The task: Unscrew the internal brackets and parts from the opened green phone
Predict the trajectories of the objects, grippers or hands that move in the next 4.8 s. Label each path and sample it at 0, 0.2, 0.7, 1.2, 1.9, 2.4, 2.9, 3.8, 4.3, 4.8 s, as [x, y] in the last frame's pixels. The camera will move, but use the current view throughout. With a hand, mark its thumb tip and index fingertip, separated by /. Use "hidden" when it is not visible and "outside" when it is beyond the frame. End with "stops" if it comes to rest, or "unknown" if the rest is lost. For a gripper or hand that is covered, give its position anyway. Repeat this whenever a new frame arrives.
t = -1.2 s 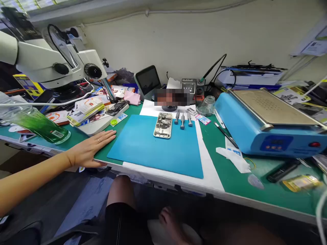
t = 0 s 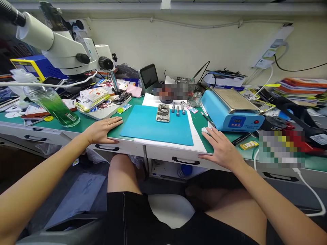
right hand: [199, 156]/[202, 132] [199, 155]/[203, 133] [199, 155]/[204, 136] [200, 154]/[204, 136] [200, 154]/[208, 136] [200, 154]/[206, 136] [205, 150]/[202, 132] [184, 107]/[180, 108] [181, 111]/[176, 111] [182, 111]/[176, 112]

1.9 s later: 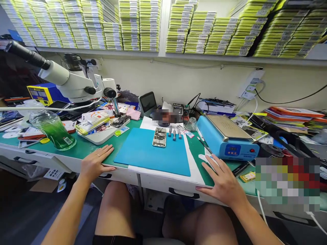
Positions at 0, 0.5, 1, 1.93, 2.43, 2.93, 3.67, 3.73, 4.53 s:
right hand: [196, 185]/[202, 164] [196, 185]/[200, 164] [200, 181]/[196, 160] [178, 132]/[174, 132] [176, 135]/[171, 135] [176, 136]/[171, 136] [178, 139]/[173, 141] [177, 138]/[173, 141] [174, 139]/[170, 137]

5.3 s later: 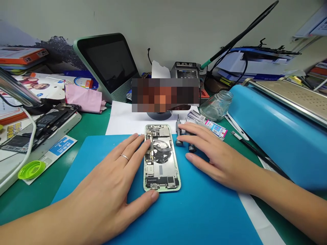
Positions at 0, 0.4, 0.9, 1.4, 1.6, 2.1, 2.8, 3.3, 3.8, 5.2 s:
gray precision screwdriver: [179, 131] [178, 129] [179, 127] [180, 130] [180, 131] [182, 132] [184, 131] [183, 137] [181, 133] [182, 131]
gray precision screwdriver: [190, 141] [187, 129] [186, 130] [186, 131] [186, 132] [187, 131] [189, 132] [193, 134] [187, 132] [187, 131]
right hand: [188, 152]/[176, 141] [188, 151]/[176, 144] [193, 150]/[177, 139] [192, 151]/[178, 141] [191, 149]/[180, 144] [192, 149]/[182, 144] [192, 148]/[185, 140] [200, 149]/[192, 140] [185, 151]/[177, 144] [255, 125]/[248, 119]

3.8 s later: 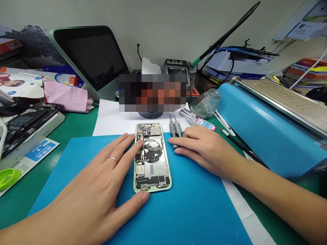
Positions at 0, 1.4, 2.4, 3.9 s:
gray precision screwdriver: hidden [242, 133] [223, 140] [185, 143]
left hand: [143, 187]/[145, 141] [146, 187]/[145, 141] [148, 186]/[144, 141] [132, 184]/[129, 192]
right hand: [176, 148]/[169, 142] [241, 121]/[235, 115] [191, 152]/[233, 84] [171, 153]/[183, 116]

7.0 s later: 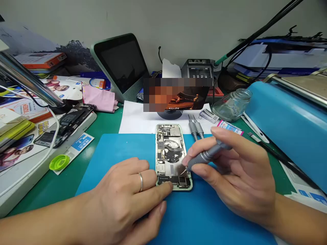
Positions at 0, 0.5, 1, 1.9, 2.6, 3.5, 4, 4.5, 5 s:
gray precision screwdriver: [207, 155] [197, 160] [197, 156] [182, 160] [178, 168] [177, 163] [177, 167] [177, 164] [178, 161]
left hand: [162, 195]/[174, 191] [163, 201]/[170, 194] [164, 203]/[174, 189] stops
right hand: [193, 167]/[213, 129] [183, 172]/[198, 130] [185, 168]/[209, 143] [175, 173]/[183, 148] [175, 177]/[176, 160] [177, 173]/[177, 152] [179, 174]/[174, 151] [178, 173]/[178, 149] [179, 171]/[178, 142]

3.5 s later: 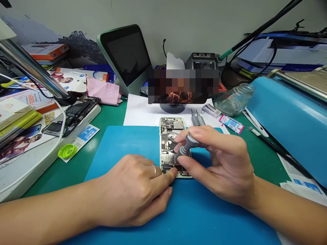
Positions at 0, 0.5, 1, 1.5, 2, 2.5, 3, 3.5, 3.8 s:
gray precision screwdriver: [184, 149] [184, 153] [184, 150] [184, 148] [185, 152] [187, 152] [187, 147] [191, 145] [194, 142]
right hand: [182, 160]/[188, 135] [184, 161]/[185, 134] [183, 161]/[188, 133] [183, 159]/[187, 128] [189, 161]/[188, 132] [185, 165]/[190, 136] [182, 159]/[192, 125] [184, 156]/[200, 123] [186, 151]/[204, 119]

